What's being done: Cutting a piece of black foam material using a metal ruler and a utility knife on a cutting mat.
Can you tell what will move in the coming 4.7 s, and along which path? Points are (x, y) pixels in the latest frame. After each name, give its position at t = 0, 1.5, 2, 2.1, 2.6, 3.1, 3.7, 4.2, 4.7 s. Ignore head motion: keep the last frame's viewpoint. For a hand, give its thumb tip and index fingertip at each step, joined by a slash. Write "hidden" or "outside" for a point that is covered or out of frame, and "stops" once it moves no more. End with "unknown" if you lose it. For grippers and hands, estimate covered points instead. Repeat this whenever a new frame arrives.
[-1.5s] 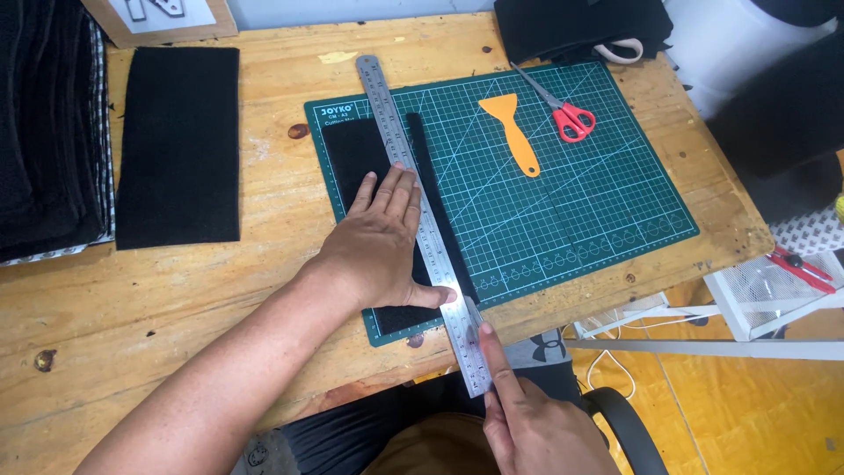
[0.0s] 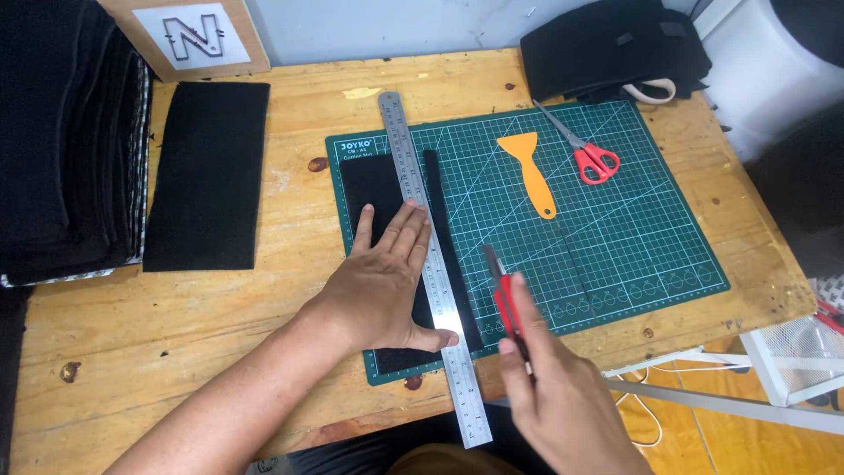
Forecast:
red utility knife: (506, 303) (459, 312) (465, 325) (467, 329) (475, 347) (481, 362) (541, 378) (509, 282) (502, 274)
right hand: (501, 350)/(516, 273) (458, 358)/(464, 284) (467, 397)/(473, 320) (470, 407)/(477, 328) (479, 433)/(485, 352) (491, 453)/(493, 376) (503, 405)/(538, 323) (477, 332)/(521, 258) (475, 313)/(517, 242)

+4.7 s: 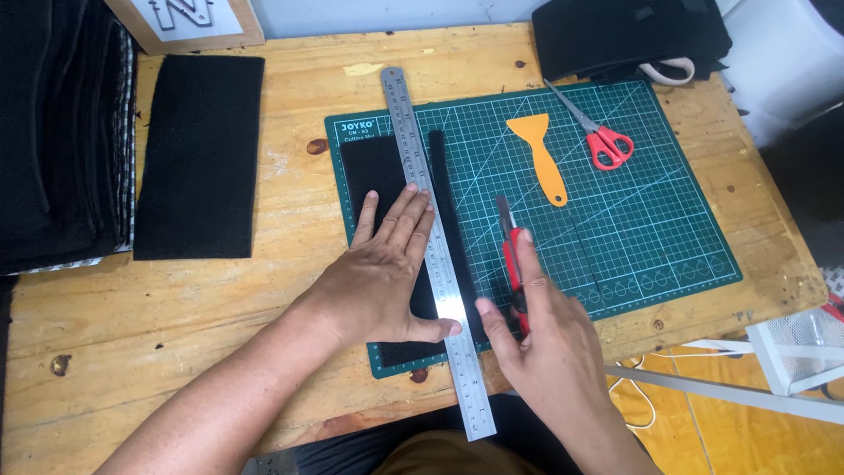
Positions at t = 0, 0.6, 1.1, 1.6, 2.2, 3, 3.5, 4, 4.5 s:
metal ruler: (437, 253) (425, 219) (422, 203) (405, 194) (422, 198) (452, 277) stops
red utility knife: (513, 265) (580, 207) (597, 216) stops
black foam piece: (394, 244) (394, 244) (394, 244) (422, 244) (490, 255) (463, 177) (402, 188) (401, 188) (394, 184)
left hand: (458, 336)/(435, 207) (434, 278)/(423, 198) (432, 247)/(409, 186) (410, 217)/(388, 163) (442, 234)/(426, 178) (372, 171)/(416, 177) (379, 162)/(382, 142) (374, 158)/(377, 140) (370, 160)/(374, 146)
right hand: (484, 306)/(529, 232) (583, 229)/(601, 215) (451, 250)/(468, 235) (451, 230)/(443, 217) (495, 186)/(486, 187) (525, 125)/(537, 107) (456, 166)/(445, 157) (456, 173)/(435, 165) (451, 203)/(431, 177)

